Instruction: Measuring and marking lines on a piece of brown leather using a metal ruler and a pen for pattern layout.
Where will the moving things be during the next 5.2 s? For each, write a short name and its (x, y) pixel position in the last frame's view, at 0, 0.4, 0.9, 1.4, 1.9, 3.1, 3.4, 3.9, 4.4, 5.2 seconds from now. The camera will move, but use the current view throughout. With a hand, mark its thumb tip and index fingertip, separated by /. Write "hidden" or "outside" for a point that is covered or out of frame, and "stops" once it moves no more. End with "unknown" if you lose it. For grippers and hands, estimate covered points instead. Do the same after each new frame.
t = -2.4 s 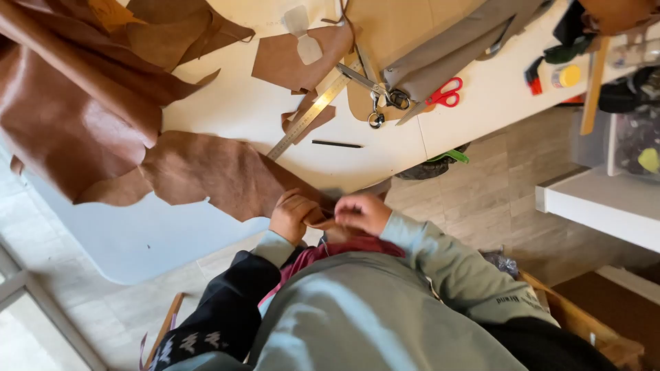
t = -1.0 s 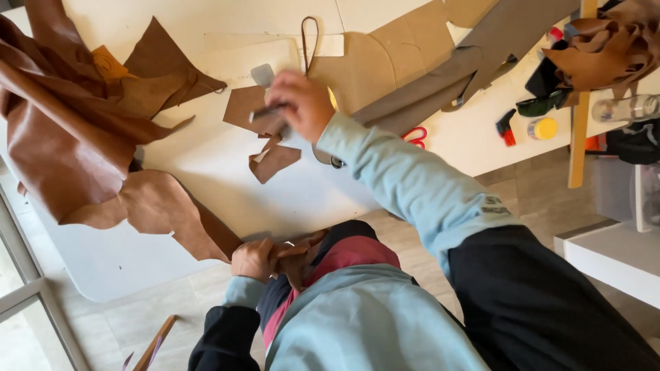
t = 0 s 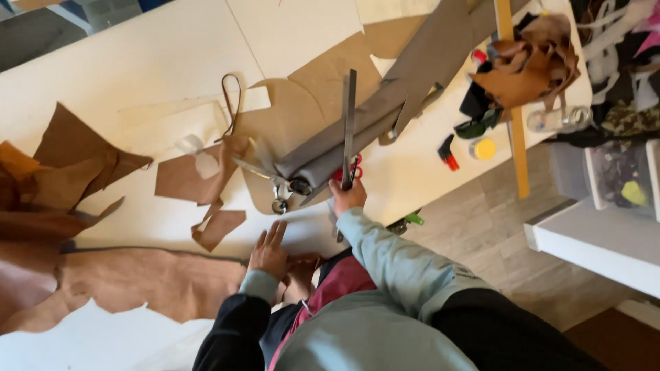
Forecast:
metal ruler: (348, 149) (336, 109) (280, 206) (281, 140) (297, 184) (419, 95) (473, 95) (451, 94) (443, 102) (353, 170)
black pen: (341, 201) (341, 134) (316, 235) (337, 167) (335, 206) (453, 128) (482, 145) (469, 141) (467, 147) (392, 193)
long brown leather piece: (196, 283) (200, 281) (204, 264) (219, 233) (231, 225) (255, 239) (254, 236) (259, 229) (273, 222) (260, 229)
left hand: (293, 262)/(286, 252) (300, 258)/(287, 257) (280, 230)/(273, 233) (287, 210)/(264, 190) (267, 269)/(227, 259) (266, 281)/(237, 272) (312, 245)/(274, 234) (299, 227)/(292, 223) (255, 150)/(240, 138) (329, 235)/(288, 226)
right hand: (328, 181)/(341, 184) (311, 138)/(322, 139) (295, 265)/(310, 227) (331, 188)/(350, 176) (333, 219)/(346, 204) (440, 140)/(450, 139) (463, 150)/(469, 146) (451, 152)/(459, 149) (447, 155)/(456, 155) (382, 199)/(395, 195)

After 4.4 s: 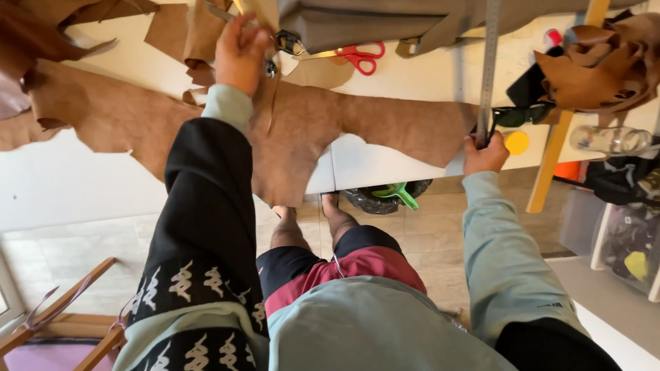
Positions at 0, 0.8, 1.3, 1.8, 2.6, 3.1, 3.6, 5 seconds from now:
metal ruler: (488, 72) (364, 111) (352, 96) (292, 146) (204, 145) (211, 140) (202, 139) (245, 138)
black pen: (492, 130) (397, 147) (396, 132) (341, 156) (244, 146) (318, 146) (272, 150) (335, 144)
long brown leather piece: (263, 139) (247, 141) (256, 140) (231, 144) (228, 155) stops
left hand: (267, 34)/(255, 12) (313, 166)/(274, 140) (306, 170)/(276, 139) (147, 153)/(82, 131) (156, 166)/(106, 151) (157, 138)/(112, 125) (149, 139)/(108, 124) (147, 142)/(118, 133)
right hand: (467, 136)/(477, 137) (381, 153)/(397, 154) (381, 141)/(397, 140) (339, 166)/(346, 153) (248, 151)/(251, 139) (320, 150)/(321, 146) (284, 135)/(277, 133) (340, 143)/(340, 135)

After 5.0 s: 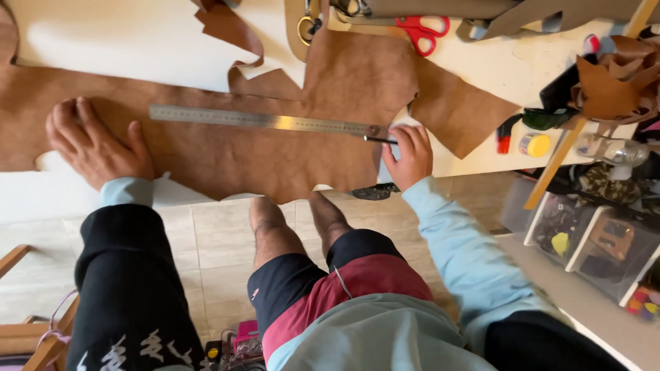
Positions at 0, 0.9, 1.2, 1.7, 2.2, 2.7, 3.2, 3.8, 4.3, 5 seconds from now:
metal ruler: (268, 121) (277, 123) (285, 124) (288, 120) (295, 120) (293, 122) (294, 123) (293, 124) (290, 120) (282, 120)
black pen: (383, 140) (374, 147) (378, 149) (395, 150) (395, 152) (394, 152) (397, 151) (441, 153) (430, 151) (406, 155)
left hand: (133, 118)/(82, 99) (164, 130)/(145, 109) (170, 131)/(155, 113) (200, 121)/(180, 109) (203, 121)/(189, 105) (192, 119)/(189, 105) (187, 119)/(191, 108) (250, 156)/(227, 143) (387, 168)/(371, 141) (387, 164)/(379, 135)
right hand: (389, 139)/(391, 131) (375, 143)/(381, 133) (379, 143)/(383, 136) (399, 146)/(396, 137) (400, 147)/(398, 138) (399, 148)/(395, 138) (400, 148)/(396, 138) (432, 150)/(424, 144) (424, 141)/(413, 133) (399, 151)/(392, 140)

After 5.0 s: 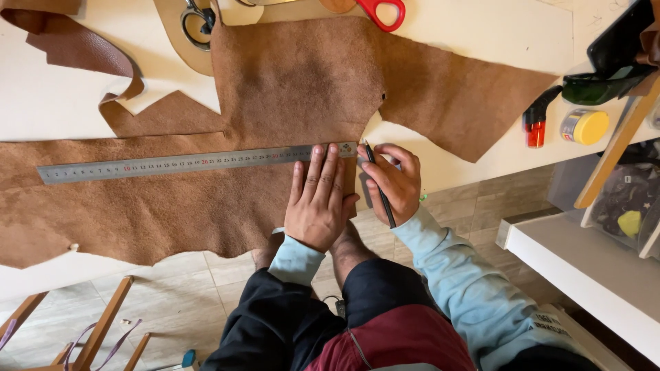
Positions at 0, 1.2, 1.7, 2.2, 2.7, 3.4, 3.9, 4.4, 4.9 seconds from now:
black pen: (379, 185) (386, 172) (402, 172) (414, 149) (416, 150) (416, 154) (372, 157) (374, 152) (385, 154)
left hand: (361, 194)/(343, 158) (357, 192)/(346, 160) (360, 192)/(349, 157) (359, 193)/(351, 157) (358, 194)/(352, 159) (358, 191)/(351, 157) (218, 187)/(169, 176) (209, 186)/(169, 175) (212, 188)/(171, 175)
right hand: (369, 181)/(359, 164) (376, 167)/(370, 148) (392, 165)/(387, 144) (391, 141)/(381, 140) (392, 141)/(383, 137) (398, 146)/(389, 135) (343, 161)/(352, 150) (347, 150)/(353, 143) (353, 147)/(364, 144)

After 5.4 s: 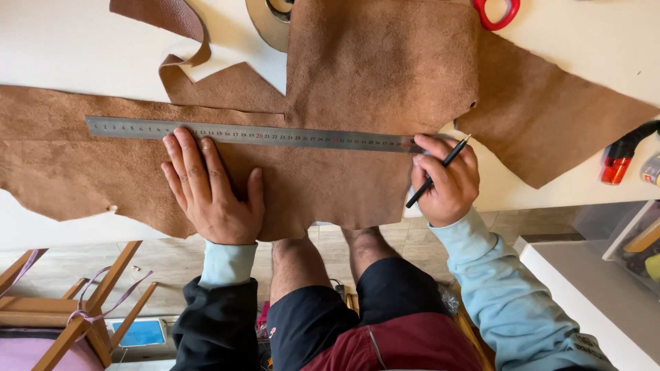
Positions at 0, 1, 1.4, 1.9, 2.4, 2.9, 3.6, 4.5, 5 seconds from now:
metal ruler: (258, 135) (257, 133) (254, 134) (250, 111) (256, 115) (261, 131) (255, 131) stops
black pen: (438, 171) (440, 167) (441, 168) (440, 168) (439, 170) (443, 166) (447, 165) (450, 167) (453, 167)
twisted brown leather scrap: (191, 46) (191, 46) (191, 46) (195, 31) (173, 3) (148, 4) stops
left hand: (264, 167)/(206, 137) (268, 165)/(202, 133) (270, 168)/(203, 134) (260, 103)/(226, 59) (171, 26)/outside (262, 165)/(204, 104) (213, 151)/(150, 107) (158, 152)/(59, 113) (211, 151)/(136, 112)
right hand: (415, 152)/(416, 158) (417, 149)/(417, 153) (419, 150)/(418, 153) (425, 155)/(423, 155) (418, 159)/(422, 156) (423, 157)/(426, 152) (419, 156)/(429, 150) (422, 158)/(432, 152) (428, 154)/(435, 151)

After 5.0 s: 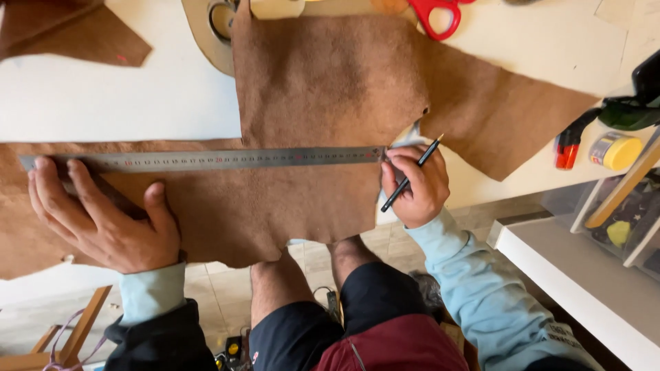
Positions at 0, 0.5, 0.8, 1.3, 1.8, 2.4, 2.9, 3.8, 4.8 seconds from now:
metal ruler: (208, 159) (211, 160) (215, 158) (212, 158) (209, 152) (213, 155) (210, 155) (205, 158) (190, 157)
black pen: (411, 173) (412, 176) (410, 170) (408, 170) (442, 194) (445, 155) (439, 155) (439, 162) (372, 165)
left hand: (161, 187)/(72, 157) (160, 187)/(68, 158) (153, 182)/(56, 157) (151, 175)/(60, 147) (324, 216)/(320, 191) (390, 208)/(375, 164) (386, 207)/(375, 164) (394, 226)/(376, 170) (253, 215)/(195, 159)
right hand: (386, 164)/(393, 159) (391, 169)/(391, 158) (383, 164)/(387, 155) (383, 161)/(388, 155) (440, 211)/(422, 160) (408, 149)/(406, 141) (403, 146)/(402, 137) (401, 148)/(398, 140) (338, 150)/(337, 147)

